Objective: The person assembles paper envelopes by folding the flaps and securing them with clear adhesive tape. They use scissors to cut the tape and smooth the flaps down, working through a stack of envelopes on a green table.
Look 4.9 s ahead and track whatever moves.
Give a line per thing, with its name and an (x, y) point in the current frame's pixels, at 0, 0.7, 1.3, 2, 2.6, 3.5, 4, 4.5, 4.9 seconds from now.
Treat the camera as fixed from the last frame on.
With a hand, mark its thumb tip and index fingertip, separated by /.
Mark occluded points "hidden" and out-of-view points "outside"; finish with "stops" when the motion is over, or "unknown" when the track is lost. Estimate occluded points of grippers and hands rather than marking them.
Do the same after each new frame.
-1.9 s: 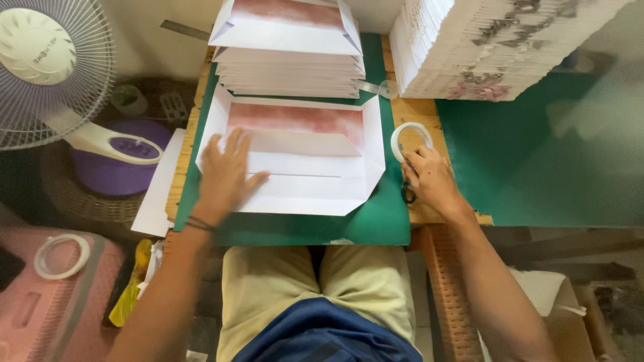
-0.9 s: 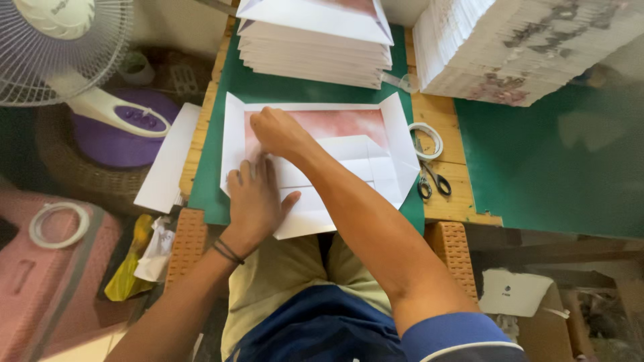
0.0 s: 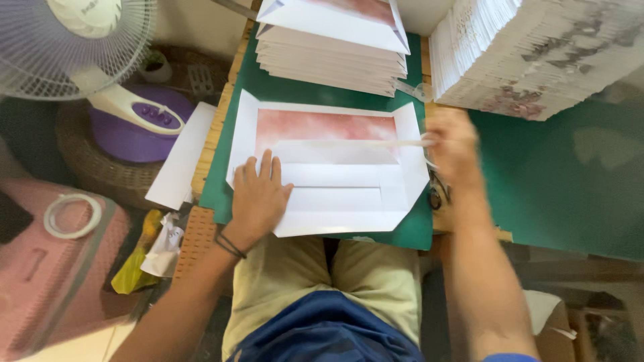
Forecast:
white card insert: (181, 156) (181, 156) (181, 156) (181, 156) (181, 156) (184, 155) (234, 131) (328, 171) (327, 173)
white tape backing strip: (387, 144) (338, 217) (459, 239) (582, 261) hidden hidden hidden hidden hidden
left hand: (290, 188)/(273, 158) (285, 169)/(272, 141) (285, 169)/(272, 142) (283, 169)/(270, 141) (283, 169)/(266, 143) (177, 208)/(156, 195) (157, 136)/(140, 128) (265, 182)/(264, 161) (260, 185)/(262, 162)
right hand: (452, 107)/(445, 116) (268, 217)/(272, 210) (277, 219)/(280, 214) (625, 237)/(626, 233) (632, 232)/(617, 220) (382, 189)/(386, 179) (385, 193)/(385, 181) (391, 183)/(392, 168) (389, 192)/(394, 173)

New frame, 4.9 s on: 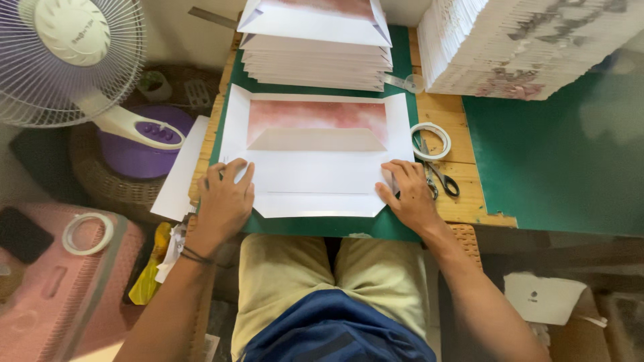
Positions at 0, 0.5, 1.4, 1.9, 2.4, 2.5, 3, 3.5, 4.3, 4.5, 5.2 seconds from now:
white and pink paper envelope: (317, 154) (317, 154) (312, 156) (312, 161) (311, 159) (313, 161) (312, 155) (316, 151) (313, 149) (314, 148) (493, 155)
white card insert: (317, 172) (316, 177) (318, 184) (321, 186) (320, 183) (321, 184) (317, 180) (312, 172) hidden hidden hidden
left hand: (251, 189)/(252, 166) (250, 192)/(249, 172) (324, 207)/(311, 184) (286, 192)/(268, 178) (273, 170)/(236, 139) (257, 161)/(237, 138) (235, 174)/(239, 160) (271, 210)/(256, 171) (307, 189)/(294, 155) (281, 181)/(257, 147) (291, 185)/(268, 145)
right hand: (380, 186)/(384, 167) (378, 188)/(385, 172) (395, 179)/(380, 169) (302, 197)/(296, 185) (258, 209)/(279, 178) (263, 200)/(285, 183) (268, 197)/(283, 188) (357, 205)/(370, 165) (321, 208)/(323, 172) (351, 178)/(371, 140) (461, 180)/(479, 162)

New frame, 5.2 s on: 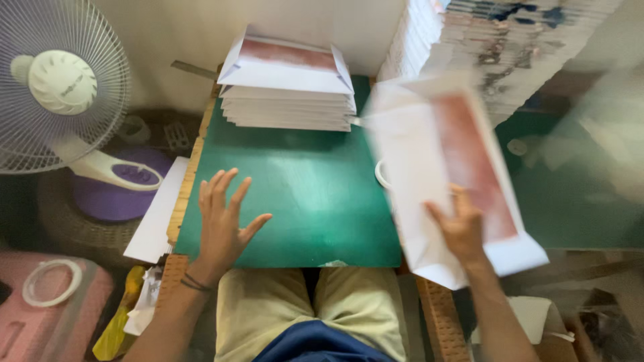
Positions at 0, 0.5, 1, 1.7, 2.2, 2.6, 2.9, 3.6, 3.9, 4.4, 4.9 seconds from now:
white and pink paper envelope: (448, 181) (465, 203) (467, 204) (467, 204) (467, 204) (467, 204) (467, 204) (467, 204) (467, 204) (467, 204) hidden
white and pink paper envelope: (287, 64) (287, 64) (287, 64) (277, 201) (276, 209) (284, 236) (288, 233) stops
white tape roll: (382, 174) (382, 174) (382, 174) (382, 174) (391, 168) (375, 171) (332, 249) (338, 232) (358, 231) (366, 227) (381, 225)
left hand: (270, 215)/(247, 179) (267, 217)/(251, 184) (267, 218)/(253, 190) (247, 219)/(242, 217) (249, 233)/(230, 204) (235, 252)/(237, 220) (297, 255)/(309, 250) (272, 244)/(270, 251) (233, 225)/(227, 227) (236, 222)/(213, 211) (280, 207)/(282, 206)
right hand: (427, 204)/(441, 187) (442, 211)/(458, 197) (312, 136)/(318, 107) (327, 229)/(325, 218) (368, 178)/(373, 166) (400, 174)/(393, 180) (364, 262)/(354, 263) (354, 246)/(349, 230) (355, 218)/(352, 217) (357, 213)/(350, 213) (365, 213)/(356, 207)

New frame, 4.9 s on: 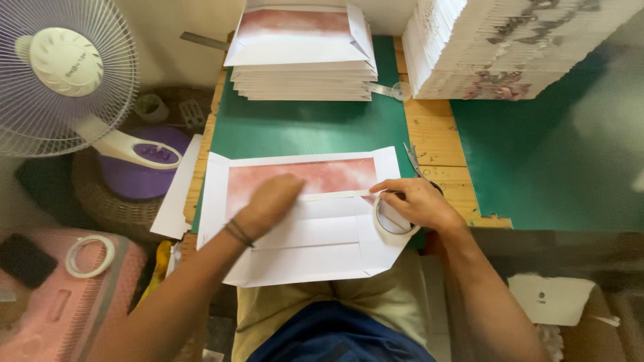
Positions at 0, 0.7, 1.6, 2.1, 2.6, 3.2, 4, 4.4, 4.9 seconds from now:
white and pink paper envelope: (304, 216) (278, 217) (276, 221) (275, 219) (278, 205) (299, 163) stops
white tape roll: (396, 215) (331, 184) (323, 226) (329, 225) (378, 194) (359, 196) (371, 238) (394, 245) (368, 224)
black-handled scissors: (419, 171) (414, 187) (361, 208) (410, 190) stops
left hand: (295, 190)/(297, 189) (318, 177)/(326, 183) (328, 216)/(328, 207) (331, 217)/(330, 209) (277, 267)/(300, 232) (313, 199)/(319, 205) (250, 222)/(235, 215) (264, 219)/(264, 203) (359, 211)/(351, 215)
right hand: (383, 196)/(374, 189) (418, 203)/(420, 188) (372, 221)/(374, 203) (352, 236)/(352, 218) (388, 191)/(388, 181) (361, 199)/(360, 195) (359, 219)/(351, 219) (372, 229)/(361, 221) (411, 199)/(414, 188)

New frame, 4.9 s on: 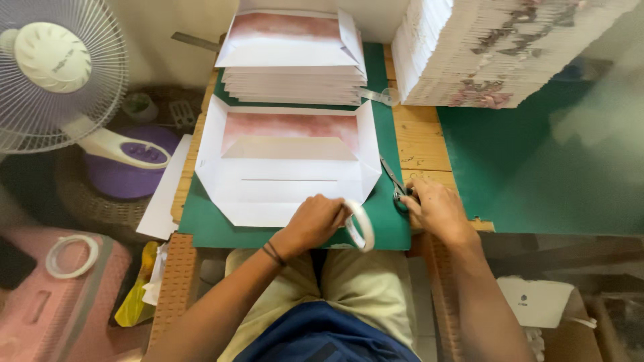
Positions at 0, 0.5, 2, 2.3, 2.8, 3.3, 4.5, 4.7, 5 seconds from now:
white and pink paper envelope: (290, 163) (290, 163) (288, 168) (293, 184) (285, 184) (290, 182) (296, 164) stops
white tape roll: (358, 224) (361, 196) (397, 148) stops
black-handled scissors: (399, 188) (402, 173) (402, 181) stops
left hand: (349, 212)/(342, 215) (353, 191)/(342, 212) (265, 189)/(241, 157) (278, 208)/(242, 182) (275, 213)/(242, 188) (271, 213)/(238, 185) (258, 182)/(240, 159) stops
right hand: (400, 200)/(404, 189) (421, 193)/(407, 168) (392, 151)/(390, 132) (259, 178)/(254, 168) (246, 163)/(246, 159) (253, 165)/(256, 163) (239, 231)/(239, 222) (246, 234)/(246, 224) (266, 228)/(262, 225)

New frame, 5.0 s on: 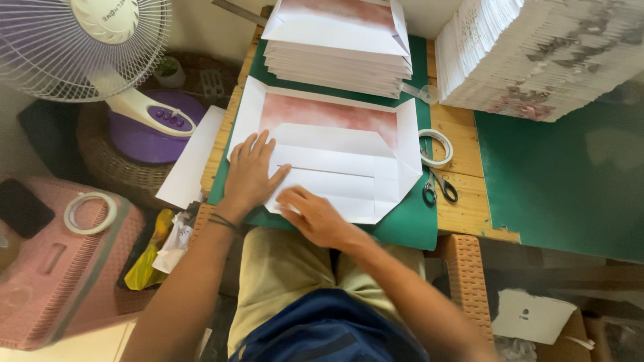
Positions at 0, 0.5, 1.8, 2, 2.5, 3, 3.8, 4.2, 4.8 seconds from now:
white card insert: (191, 159) (191, 159) (195, 153) (195, 156) (331, 153) (331, 170) (332, 172) (338, 174) (338, 173)
left hand: (287, 167)/(271, 140) (284, 166)/(268, 139) (182, 204)/(168, 187) (178, 184)/(162, 168) (252, 151)/(238, 140) (263, 181)/(268, 160) (264, 179)/(269, 161) (332, 200)/(325, 178) (329, 194)/(320, 179)

